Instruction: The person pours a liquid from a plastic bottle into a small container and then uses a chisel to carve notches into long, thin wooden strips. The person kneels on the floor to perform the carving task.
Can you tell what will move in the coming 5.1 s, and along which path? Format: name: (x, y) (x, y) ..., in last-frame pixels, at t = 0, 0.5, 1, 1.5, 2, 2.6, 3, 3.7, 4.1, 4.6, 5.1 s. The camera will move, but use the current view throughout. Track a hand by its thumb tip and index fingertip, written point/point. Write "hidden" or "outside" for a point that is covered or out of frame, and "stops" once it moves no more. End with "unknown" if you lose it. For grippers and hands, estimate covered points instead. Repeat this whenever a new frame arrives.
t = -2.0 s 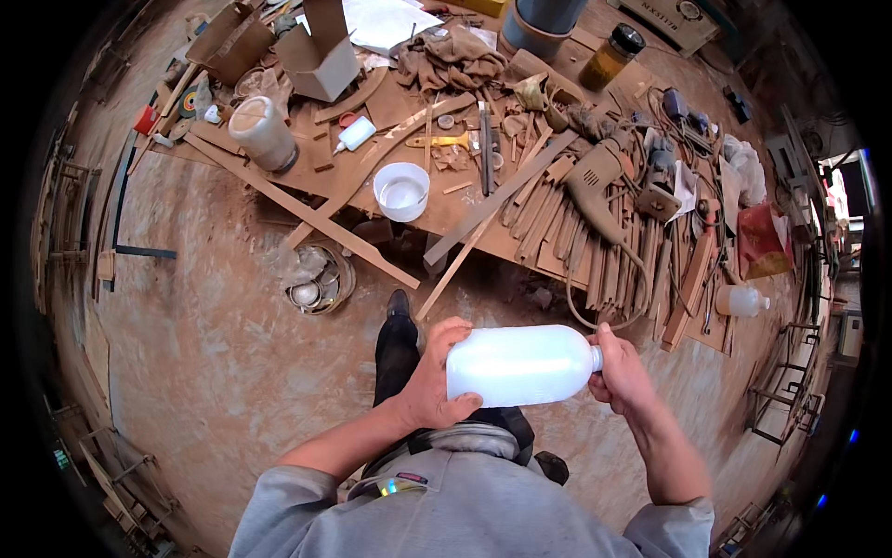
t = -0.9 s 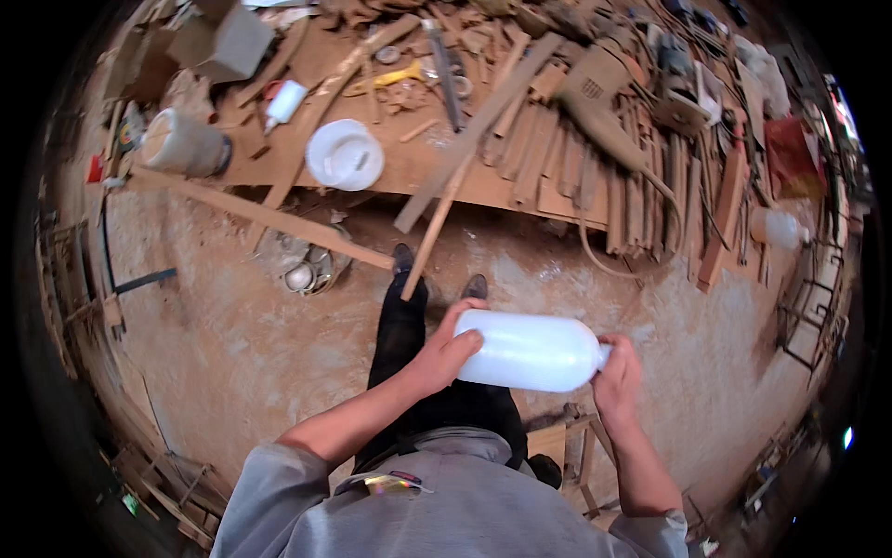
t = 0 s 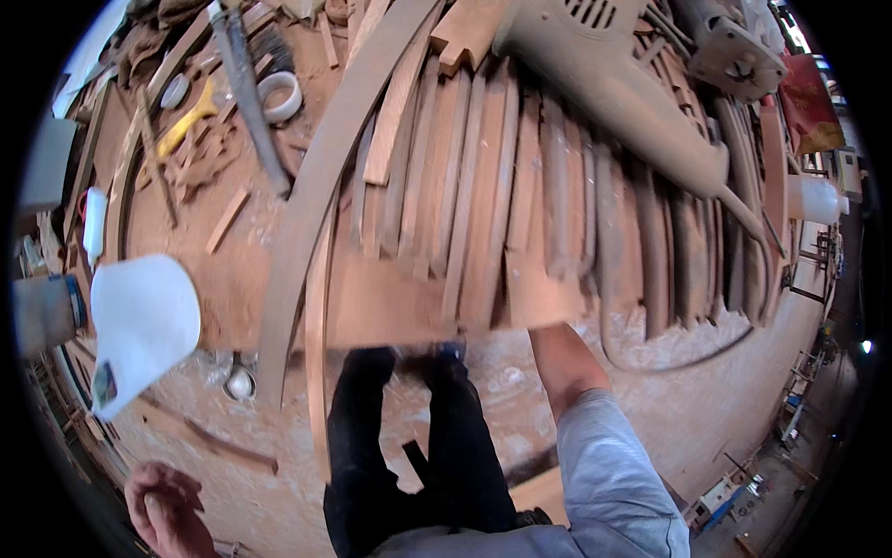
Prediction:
white cut-off plastic cup: (142, 328) (142, 328) (142, 328) (150, 328) (126, 370) (163, 545) outside outside outside outside (131, 526)
thin dark stirring stick: (251, 105) (251, 105) (251, 105) (257, 47) (291, 22) hidden hidden outside outside outside (126, 530)
left hand: (145, 483)/(153, 469) (125, 488)/(106, 457) (123, 404)/(172, 441) (181, 366)/(214, 409) (163, 439)/(201, 470) outside outside outside outside outside (138, 535)/(144, 537)
right hand: (507, 269)/(519, 262) (495, 254)/(504, 254) (470, 442)/(472, 435) (282, 135)/(308, 98) (310, 93)/(323, 84) unknown

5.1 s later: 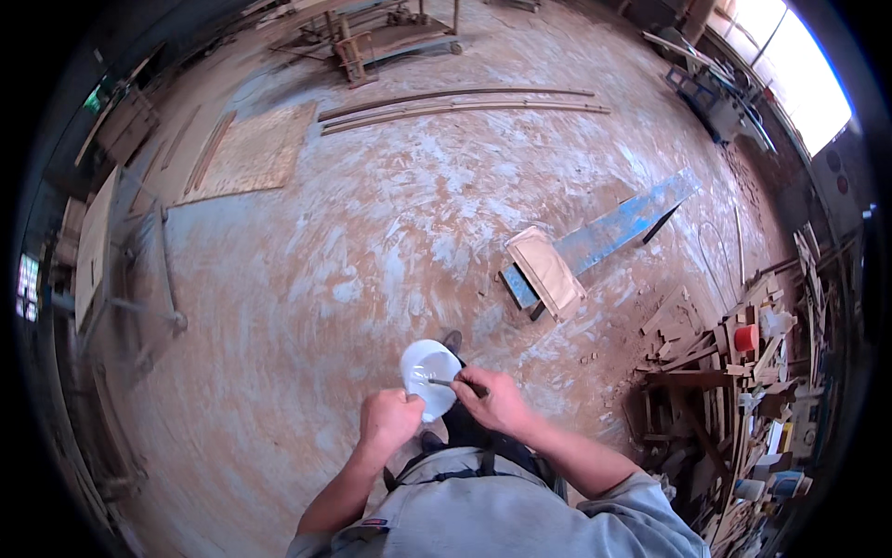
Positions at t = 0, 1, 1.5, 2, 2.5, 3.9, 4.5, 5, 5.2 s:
white cut-off plastic cup: (431, 377) (499, 72) (570, 53) (600, 45) (601, 35) (582, 111) stops
thin dark stirring stick: (452, 384) (516, 84) (581, 64) (609, 57) (609, 36) (586, 110) stops
left hand: (414, 400)/(406, 411) (482, 82)/(470, 90) (553, 58)/(546, 63) (589, 51)/(584, 52) (591, 41)/(587, 40) (576, 118)/(575, 122) (591, 108)/(581, 113) (576, 78)/(574, 84) (586, 79)/(581, 85)
right hand: (451, 393)/(456, 389) (517, 91)/(514, 99) (578, 69)/(578, 76) (609, 60)/(612, 69) (611, 93)/(614, 99) (622, 110)/(621, 114) (626, 111)/(627, 118) (645, 117)/(645, 123) (651, 118)/(653, 121)

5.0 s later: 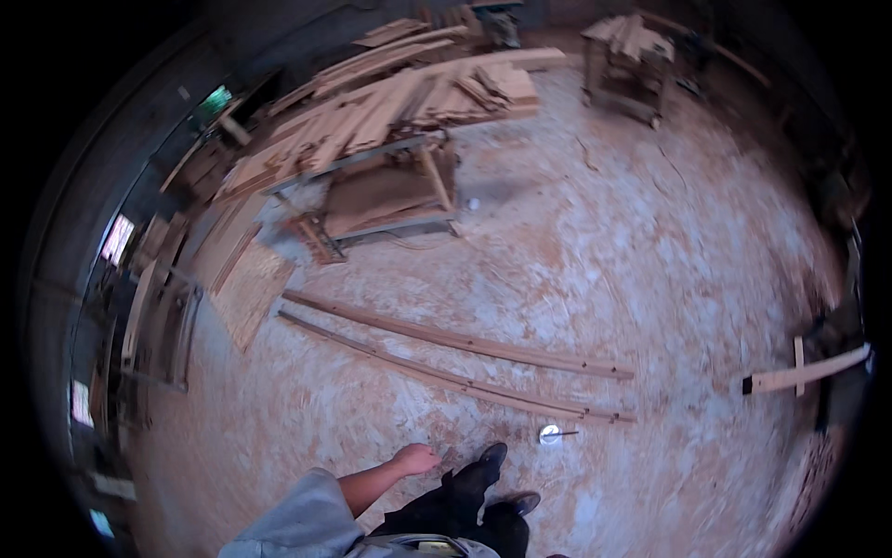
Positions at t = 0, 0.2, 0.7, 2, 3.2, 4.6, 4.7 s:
left hand: (437, 461)/(432, 465) (420, 491)/(413, 490) (437, 439)/(430, 441) (619, 488)/(617, 471) outside unknown
right hand: (548, 557)/outside outside outside outside outside unknown

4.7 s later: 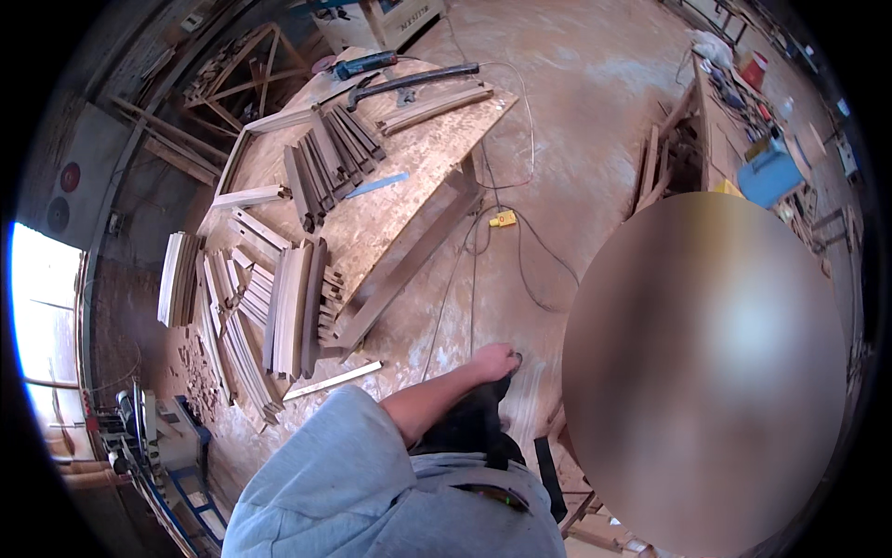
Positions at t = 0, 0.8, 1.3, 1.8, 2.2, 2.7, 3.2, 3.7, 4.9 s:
white paper sheets: (748, 326) (748, 326) (748, 326) (748, 326) (748, 326) (746, 333) (748, 335) (790, 306) (772, 310)
left hand: (515, 362)/(507, 358) (449, 316)/(448, 320) (420, 318)/(417, 322) (516, 355)/(507, 345) (701, 331)/(691, 316) (732, 304)/(723, 298) (744, 310)/(737, 310) (798, 281)/(795, 291) (736, 291)/(734, 282)
right hand: (570, 504)/(567, 511) (598, 410)/(598, 420) (585, 418)/(580, 428) (503, 538)/(494, 538) (447, 544)/(439, 542) (448, 513)/(438, 507) (446, 506)/(436, 499) (451, 506)/(441, 498) (447, 495)/(437, 487)

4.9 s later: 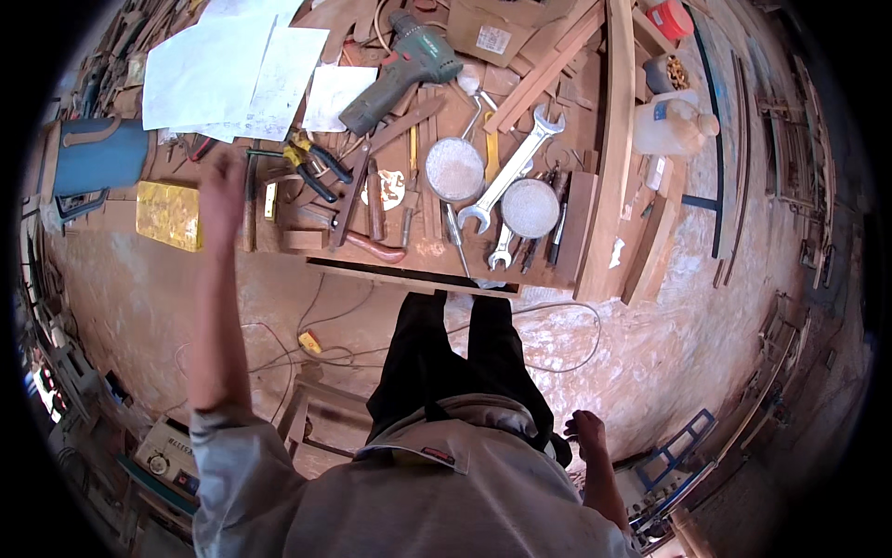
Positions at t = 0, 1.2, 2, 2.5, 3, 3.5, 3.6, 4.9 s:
thin dark stirring stick: hidden hidden hidden hidden (727, 246) (727, 246) (727, 246) (708, 231)
metal chisel: (456, 240) (456, 240) (646, 307) (695, 327) (716, 352) (707, 334) (711, 337) (709, 288)
long curved notched wooden strip: hidden hidden (732, 200) (732, 200) (732, 200) (732, 200) (732, 200) (712, 228)
left hand: (237, 162)/(231, 159) (473, 280)/(470, 268) (482, 268)/(465, 259) (703, 323)/(702, 318) (737, 310)/(737, 305) (726, 308)/(722, 307) (729, 313)/(725, 314) (716, 216)/(713, 215)
right hand: (575, 412)/(570, 413) (559, 401)/(550, 406) (610, 390)/(600, 391) (722, 352)/(728, 345) (715, 352)/(706, 359) (711, 345)/(707, 347) (714, 348)/(710, 348) (704, 283)/(700, 283)

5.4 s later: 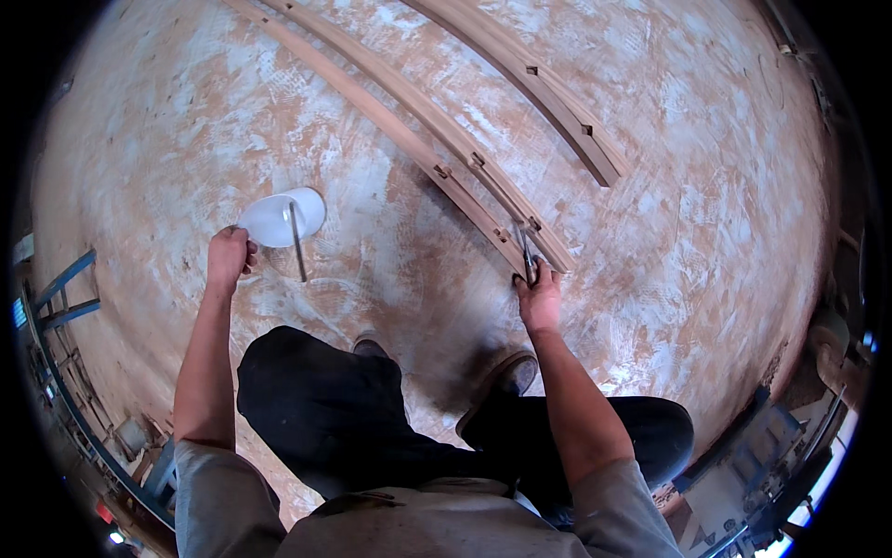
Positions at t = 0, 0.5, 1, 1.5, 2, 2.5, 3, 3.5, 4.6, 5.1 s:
thin dark stirring stick: (297, 241) (306, 220) stops
metal chisel: (527, 257) (570, 278) (621, 332) (585, 345) (567, 323) (564, 321) (601, 324) (569, 320) (450, 161) (415, 173)
long curved notched wooden strip: (383, 123) (387, 110) (396, 126) (403, 118) (409, 119) (423, 127) (430, 121) (421, 117) (407, 102) (372, 85)
left hand: (242, 232)/(250, 237) (374, 214)/(376, 214) (442, 184)/(467, 181) (456, 185)/(460, 179) (457, 185)/(467, 177) (462, 187)/(477, 182) (455, 186)/(478, 178) (449, 180)/(481, 180) (474, 197)/(485, 190) (476, 214)/(476, 195)
right hand: (519, 279)/(537, 258) (547, 316)/(565, 297) (631, 388)/(631, 367) (616, 385)/(609, 348) (632, 368)/(616, 347) (629, 381)/(617, 343) (640, 376)/(634, 337) (639, 378)/(625, 350) (532, 198)/(501, 163) (471, 180)/(480, 176)

